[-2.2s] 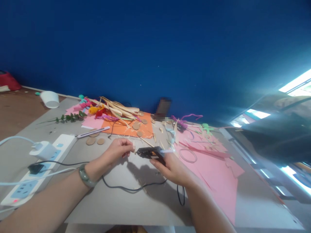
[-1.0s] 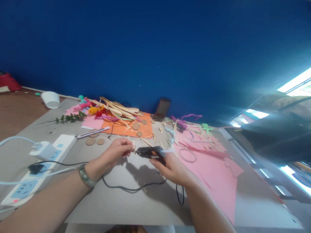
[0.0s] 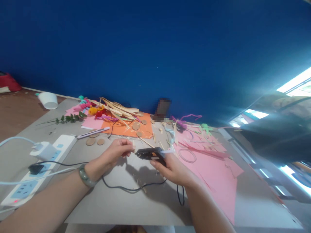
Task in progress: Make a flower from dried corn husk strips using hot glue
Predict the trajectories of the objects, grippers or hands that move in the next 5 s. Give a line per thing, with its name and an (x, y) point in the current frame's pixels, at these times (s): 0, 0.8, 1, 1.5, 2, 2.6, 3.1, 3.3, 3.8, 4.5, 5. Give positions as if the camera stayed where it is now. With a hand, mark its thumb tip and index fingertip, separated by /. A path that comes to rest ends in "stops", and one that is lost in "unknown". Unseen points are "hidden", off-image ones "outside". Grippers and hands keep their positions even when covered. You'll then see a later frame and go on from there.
black hot glue gun: (150, 153) (150, 154) (151, 153) (156, 151) stops
corn husk flower: (134, 148) (134, 148) (133, 147) (128, 139) (128, 138) (127, 139) (131, 141) (132, 142) (131, 141) (132, 143) (134, 147)
left hand: (135, 148)/(132, 150) (135, 147)/(132, 149) (135, 146)/(131, 148) (131, 141)/(128, 143) (129, 141)/(127, 143) (129, 140)/(127, 142) (133, 143)/(131, 145) (135, 144)/(131, 145) (134, 143)/(131, 145) (135, 144)/(132, 146) (136, 145)/(133, 147)
right hand: (152, 159)/(151, 162) (152, 161)/(150, 161) (152, 161)/(150, 161) (162, 158)/(162, 153) (136, 157)/(137, 160) (136, 160)/(136, 160) (138, 151)/(139, 154) (138, 153)/(139, 156) (143, 149)/(144, 153) (138, 154)/(140, 158) (136, 156)/(138, 160)

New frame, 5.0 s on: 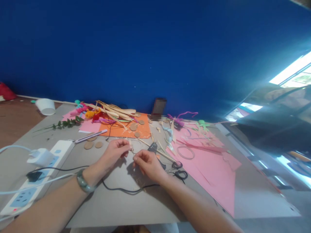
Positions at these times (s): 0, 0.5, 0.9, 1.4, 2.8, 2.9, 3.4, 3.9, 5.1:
left hand: (133, 146)/(131, 148) (134, 147)/(131, 148) (134, 147)/(132, 149) (135, 150)/(131, 148) stops

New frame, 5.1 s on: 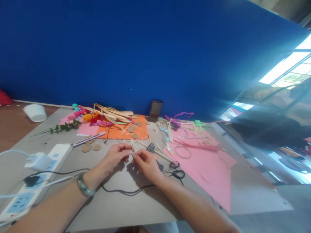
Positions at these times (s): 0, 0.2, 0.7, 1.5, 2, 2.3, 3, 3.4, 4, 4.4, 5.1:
corn husk flower: (133, 148) (133, 148) (133, 148) (130, 143) (119, 130) (120, 136) (127, 140) (130, 146) (133, 152) (133, 152) (129, 144)
small corn husk petal: hidden hidden hidden hidden hidden hidden (134, 139) (136, 143) (137, 149) (137, 147) (134, 140)
left hand: (133, 152)/(132, 151) (134, 152)/(133, 152) (135, 152)/(132, 153) (131, 146)/(129, 147) (123, 136)/(121, 136) (123, 142)/(120, 142) (128, 146)/(125, 145) (130, 150)/(127, 145) (131, 155)/(129, 152) (132, 155)/(130, 155) (129, 149)/(127, 147)
right hand: (133, 154)/(135, 159) (133, 154)/(134, 159) (133, 155)/(134, 159) (135, 154)/(135, 157) (144, 149)/(144, 150) (132, 147)/(132, 147) (136, 143)/(136, 144) (137, 148)/(137, 150) (139, 151)/(139, 152) (138, 150)/(137, 152) (132, 143)/(134, 146)

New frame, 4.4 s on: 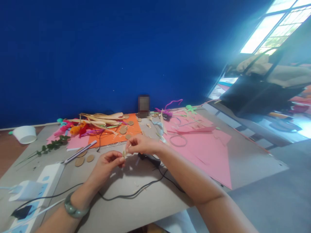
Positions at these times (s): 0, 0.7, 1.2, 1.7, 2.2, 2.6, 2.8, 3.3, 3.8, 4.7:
corn husk flower: (124, 155) (119, 148) (119, 148) stops
small corn husk petal: (127, 149) (123, 143) stops
left hand: (125, 158)/(123, 158) (120, 153)/(118, 152) (119, 154)/(118, 148) (120, 154)/(120, 152) stops
right hand: (128, 152)/(129, 154) (121, 147)/(124, 149) (121, 147)/(124, 151) (120, 147)/(123, 151) (120, 147)/(122, 151) (118, 150)/(121, 151) (118, 149)/(121, 150) stops

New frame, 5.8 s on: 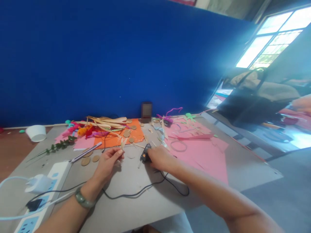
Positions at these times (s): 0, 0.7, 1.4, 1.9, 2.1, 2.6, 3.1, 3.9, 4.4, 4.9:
black hot glue gun: (146, 155) (143, 146) (139, 143) (139, 144) (140, 144) (140, 143) (139, 143) (139, 143) (139, 144) (138, 145)
right hand: (153, 163)/(151, 157) (146, 153)/(145, 154) (142, 151)/(142, 154) (141, 152)/(142, 154) (142, 152)/(142, 154) (142, 151)/(145, 156) (141, 151)/(150, 159) (141, 151)/(147, 157) (141, 152)/(142, 154) (141, 152)/(143, 155)

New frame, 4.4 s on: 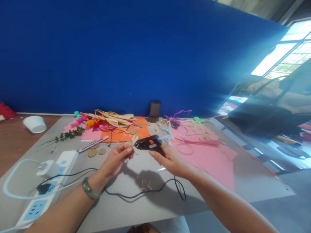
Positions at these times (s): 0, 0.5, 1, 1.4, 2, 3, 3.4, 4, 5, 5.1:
black hot glue gun: (149, 143) (148, 143) (149, 144) (150, 143) (150, 152) (145, 162) stops
right hand: (151, 151)/(150, 153) (151, 151)/(151, 154) (151, 152)/(151, 156) (152, 151)/(151, 152) (159, 156)/(156, 154) (134, 148)/(134, 149) (135, 148)/(134, 149) (135, 147)/(135, 147) (133, 148)/(133, 148) (133, 147)/(133, 149)

